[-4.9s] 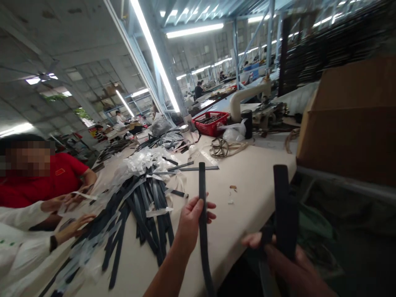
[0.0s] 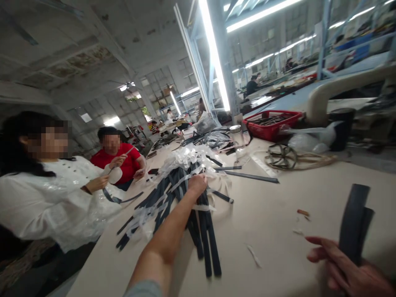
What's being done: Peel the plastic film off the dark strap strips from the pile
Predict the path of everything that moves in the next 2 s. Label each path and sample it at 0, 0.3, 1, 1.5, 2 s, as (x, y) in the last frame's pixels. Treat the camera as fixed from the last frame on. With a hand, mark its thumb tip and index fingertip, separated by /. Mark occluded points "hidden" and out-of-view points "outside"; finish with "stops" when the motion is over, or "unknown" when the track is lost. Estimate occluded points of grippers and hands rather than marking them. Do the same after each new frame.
dark strap strip: hidden (312, 233) (237, 200) (273, 247) (256, 269)
dark strap strip: hidden (321, 247) (248, 220) (289, 274) (272, 293)
clear plastic film sleeve: (203, 175) (206, 200) (242, 249) (228, 222) (225, 213)
left hand: (210, 179)/(207, 180) (207, 206)/(207, 214) (257, 274)/(258, 278) (228, 224)/(227, 227) (232, 220)/(229, 223)

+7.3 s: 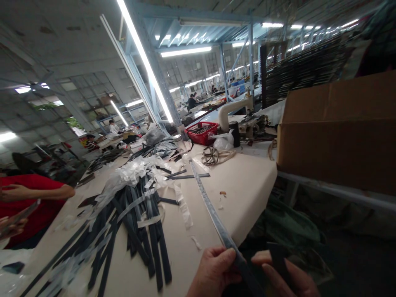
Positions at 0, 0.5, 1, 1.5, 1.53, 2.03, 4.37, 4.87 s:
dark strap strip: (230, 246) (230, 248) (201, 244) (238, 258) (238, 259) (218, 290) hidden hidden
dark strap strip: hidden hidden (267, 264) (262, 213) (260, 214) (248, 228) outside outside
clear plastic film sleeve: (210, 206) (213, 216) (204, 276) (252, 270) (251, 270) outside hidden hidden
left hand: (235, 248)/(241, 258) (216, 216)/(224, 217) (200, 195)/(202, 191) (235, 251)/(241, 246) (236, 251)/(239, 242) (222, 256)/(229, 254) unknown

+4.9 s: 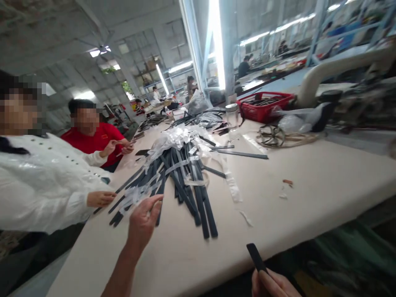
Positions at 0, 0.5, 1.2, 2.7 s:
dark strap strip: (240, 261) (284, 255) (263, 203) (276, 234)
clear plastic film sleeve: (232, 183) (232, 183) (237, 190) (254, 197)
left hand: (159, 204)/(162, 198) (237, 195)/(239, 194) (240, 226)/(239, 213) (278, 222)/(273, 227)

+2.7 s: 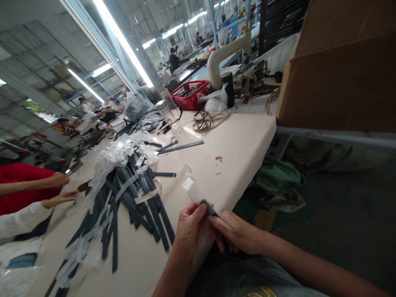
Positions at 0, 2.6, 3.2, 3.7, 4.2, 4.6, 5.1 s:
dark strap strip: (212, 211) (230, 229) (239, 240) (249, 252) (249, 247) (207, 243) (225, 244)
clear plastic film sleeve: (190, 188) (204, 191) (204, 196) (204, 201) (209, 206) (219, 254) (240, 258)
left hand: (207, 203)/(209, 207) (250, 255)/(249, 252) unknown

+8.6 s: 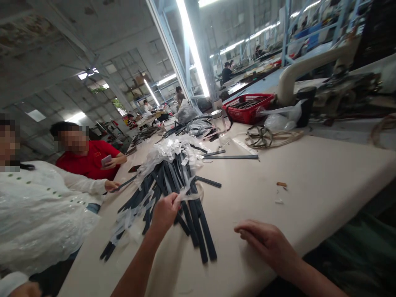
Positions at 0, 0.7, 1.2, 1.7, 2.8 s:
clear plastic film sleeve: (184, 190) (208, 235) (213, 233) (200, 214) (199, 207)
left hand: (178, 198)/(180, 204) (219, 269)/(217, 248) (212, 254)/(218, 251) (201, 235)/(202, 241) (209, 212)/(210, 212)
right hand: (239, 230)/(234, 234) (204, 223)/(204, 229) (208, 219)/(212, 223) (202, 199)/(205, 204) (285, 247)/(282, 256)

